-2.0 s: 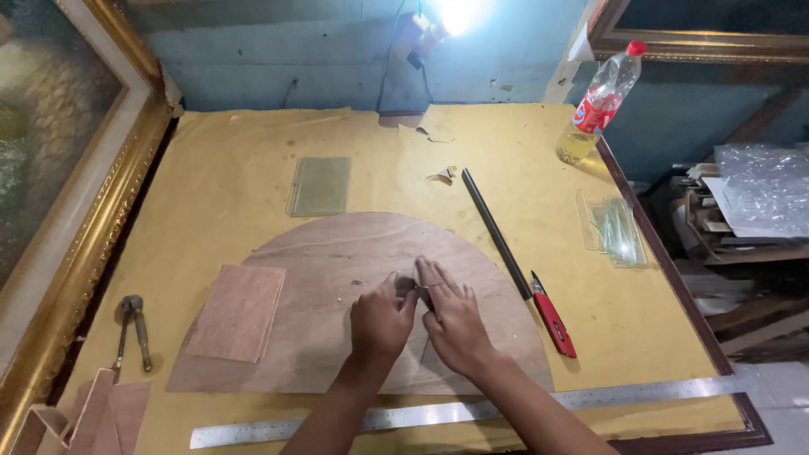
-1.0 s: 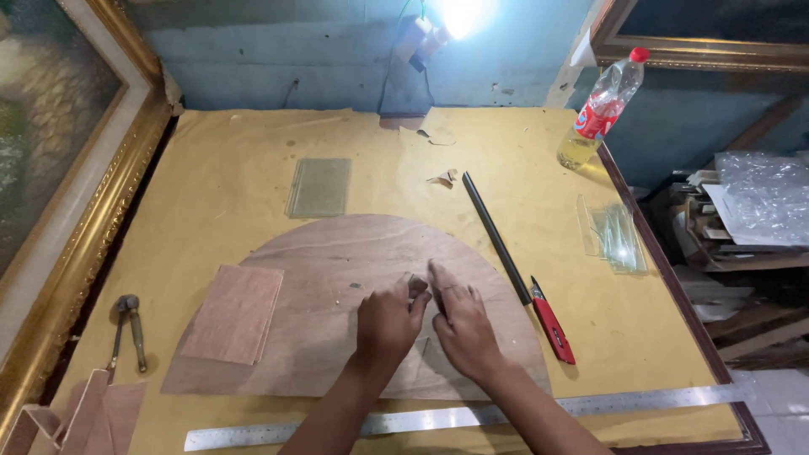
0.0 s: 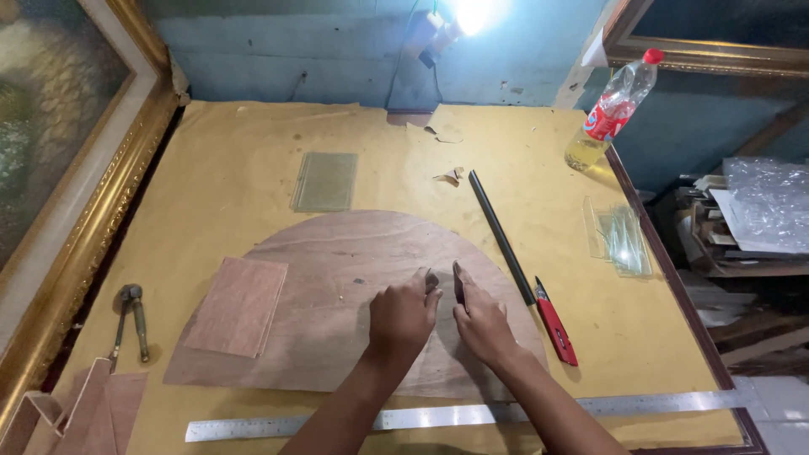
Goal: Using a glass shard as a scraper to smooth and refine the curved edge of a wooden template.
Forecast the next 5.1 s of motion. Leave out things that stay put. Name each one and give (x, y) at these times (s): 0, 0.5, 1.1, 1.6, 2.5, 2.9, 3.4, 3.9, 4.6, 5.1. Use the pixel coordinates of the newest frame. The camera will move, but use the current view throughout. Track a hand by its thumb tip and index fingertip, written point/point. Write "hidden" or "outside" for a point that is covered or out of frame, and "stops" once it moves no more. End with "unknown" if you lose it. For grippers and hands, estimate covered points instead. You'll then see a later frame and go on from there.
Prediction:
folded piece of sandpaper: (458, 283) (457, 281) (487, 295) (462, 280) (438, 276) (441, 273) (437, 275) (455, 279) (438, 279) (454, 280)
right hand: (455, 305)/(455, 268) (460, 306)/(449, 294) (482, 315)/(490, 284) (467, 307)/(459, 261) (455, 319)/(439, 261) (464, 313)/(442, 258) (454, 316)/(437, 258) (459, 309)/(450, 268) (452, 314)/(434, 263) (459, 309)/(450, 265)

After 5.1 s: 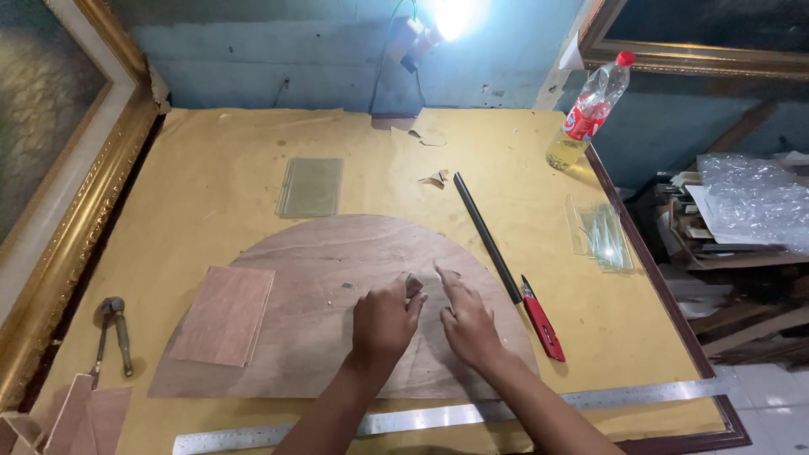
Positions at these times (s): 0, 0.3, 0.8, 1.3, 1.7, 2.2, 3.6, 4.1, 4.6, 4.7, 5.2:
small clear glass pane: (407, 313) (414, 311) (405, 314) (397, 313) (407, 312) (405, 311) (411, 308) (401, 313) (398, 315) (396, 318) (388, 331)
folded piece of sandpaper: (441, 281) (430, 278) (446, 283) (434, 279) (440, 278) (413, 273) (435, 276) (435, 275) (399, 275) (411, 274) (467, 307)
left hand: (423, 295)/(416, 287) (427, 293)/(420, 284) (421, 296)/(413, 288) (415, 294)/(408, 288) (425, 295)/(416, 292) (413, 292)/(413, 285) (429, 290)/(421, 284) (418, 294)/(410, 288) (398, 295)/(399, 288) (408, 296)/(405, 295) (361, 332)/(369, 324)
right hand: (447, 309)/(437, 266) (443, 316)/(426, 263) (449, 306)/(441, 264) (437, 299)/(429, 261) (445, 307)/(436, 262) (427, 318)/(412, 260) (446, 308)/(432, 259) (439, 308)/(430, 257) (409, 321)/(395, 265) (421, 321)/(406, 264) (478, 330)/(459, 310)

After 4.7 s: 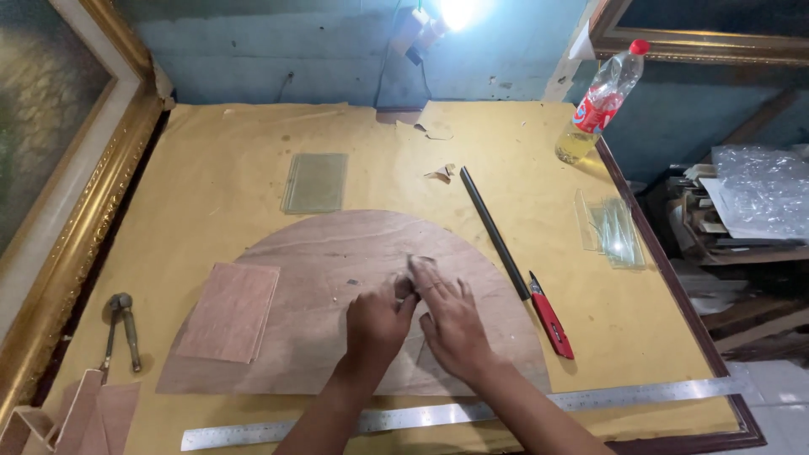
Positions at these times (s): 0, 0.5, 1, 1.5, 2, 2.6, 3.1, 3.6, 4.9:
small clear glass pane: (402, 316) (394, 329) (426, 320) (423, 317) (415, 314) stops
folded piece of sandpaper: (417, 272) (474, 305) (453, 278) (450, 273) (448, 263) (413, 275) (445, 263) (438, 262) (448, 258)
left hand: (414, 294)/(411, 293) (367, 330)/(375, 322) (439, 312)/(444, 298) (436, 293)/(438, 283) (422, 295)/(432, 275) (412, 298)/(416, 294) (421, 293)/(424, 283) (420, 295)/(411, 282) (432, 295)/(424, 280)
right hand: (428, 319)/(412, 262) (485, 328)/(466, 308) (463, 323)/(456, 267) (453, 313)/(447, 259) (448, 301)/(445, 248) (429, 320)/(406, 264) (451, 305)/(445, 249) (436, 310)/(434, 251) (445, 301)/(445, 248)

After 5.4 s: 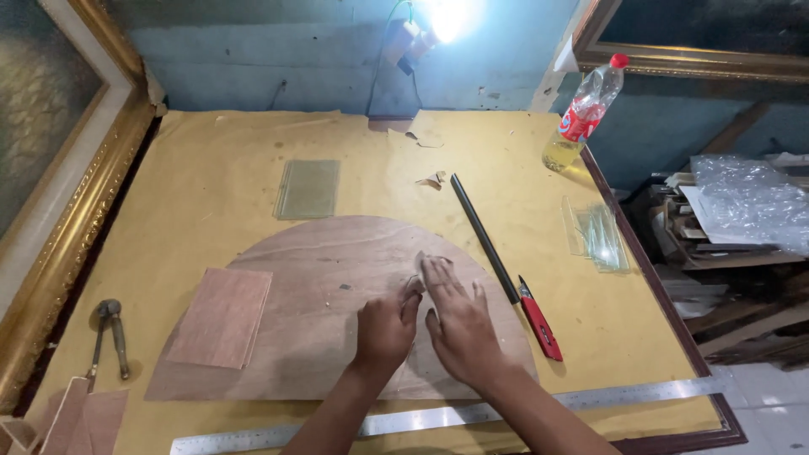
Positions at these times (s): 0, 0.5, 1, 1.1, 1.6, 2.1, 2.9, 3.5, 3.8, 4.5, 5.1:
folded piece of sandpaper: (426, 270) (419, 276) (448, 267) (442, 268) (412, 275) (407, 275) (409, 276) (428, 270) (439, 265) (444, 269) (430, 273)
left hand: (420, 295)/(418, 285) (415, 300)/(417, 295) (430, 295)/(425, 283) (433, 291)/(428, 285) (419, 308)/(416, 311) (401, 302)/(407, 287) (406, 303)/(409, 299) (416, 290)/(417, 283) (414, 291)/(419, 281) (430, 292)/(422, 283) (422, 293)/(425, 288)
right hand: (431, 317)/(424, 260) (430, 318)/(415, 266) (451, 299)/(446, 253) (446, 304)/(439, 256) (419, 318)/(408, 260) (406, 320)/(403, 264) (425, 317)/(411, 262) (436, 310)/(422, 255) (442, 302)/(436, 251) (453, 308)/(442, 255) (441, 311)/(430, 264)

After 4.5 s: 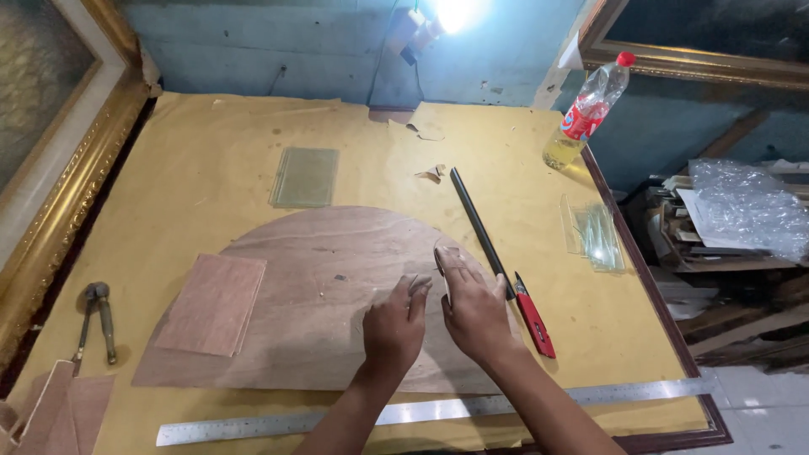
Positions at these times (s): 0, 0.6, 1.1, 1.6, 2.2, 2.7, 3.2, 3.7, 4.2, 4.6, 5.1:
small clear glass pane: (413, 313) (415, 312) (409, 315) (396, 315) (426, 308) (408, 313) (407, 314) (410, 317) (404, 302) (397, 295) (403, 317)
folded piece of sandpaper: (441, 262) (427, 265) (442, 260) (487, 263) (465, 267) (425, 265) (435, 273) (462, 284) (464, 287) (445, 302) (409, 274)
left hand: (426, 285)/(418, 276) (418, 286)/(421, 281) (419, 286)/(420, 282) (402, 300)/(404, 292) (425, 302)/(432, 289) (410, 309)/(423, 285) (410, 311)/(418, 284) (413, 312)/(431, 294) (401, 294)/(418, 300) (370, 295)/(356, 279) (403, 312)/(408, 273)
right hand: (449, 302)/(439, 248) (438, 304)/(428, 256) (447, 289)/(442, 247) (488, 289)/(487, 245) (460, 311)/(463, 254) (424, 313)/(422, 261) (440, 314)/(432, 266) (469, 314)/(457, 267) (471, 320)/(464, 286) (454, 336)/(446, 299) (417, 313)/(405, 265)

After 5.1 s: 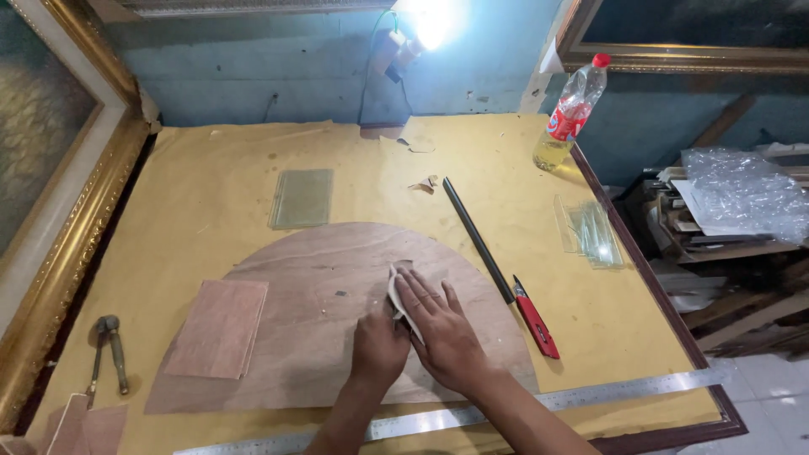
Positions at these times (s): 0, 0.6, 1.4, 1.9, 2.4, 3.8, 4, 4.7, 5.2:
small clear glass pane: (398, 329) (409, 335) (413, 325) (415, 322) (416, 321) (424, 320) (420, 321) (421, 319) (422, 314)
folded piece of sandpaper: (398, 286) (432, 273) (446, 269) (435, 273) (427, 279) (432, 265) (415, 274) (436, 272) (451, 268)
left hand: (397, 323)/(400, 285) (413, 323)/(421, 295) (414, 314)/(422, 290) (420, 311)/(423, 289) (420, 311)/(430, 289) (430, 304)/(426, 308) (429, 308)/(423, 314) (425, 303)/(422, 310) (423, 303)/(429, 291)
right hand: (408, 323)/(393, 277) (442, 312)/(429, 261) (445, 306)/(445, 256) (435, 317)/(432, 264) (435, 320)/(429, 270) (449, 300)/(427, 256) (434, 310)/(411, 260) (447, 306)/(431, 263) (456, 299)/(450, 269)

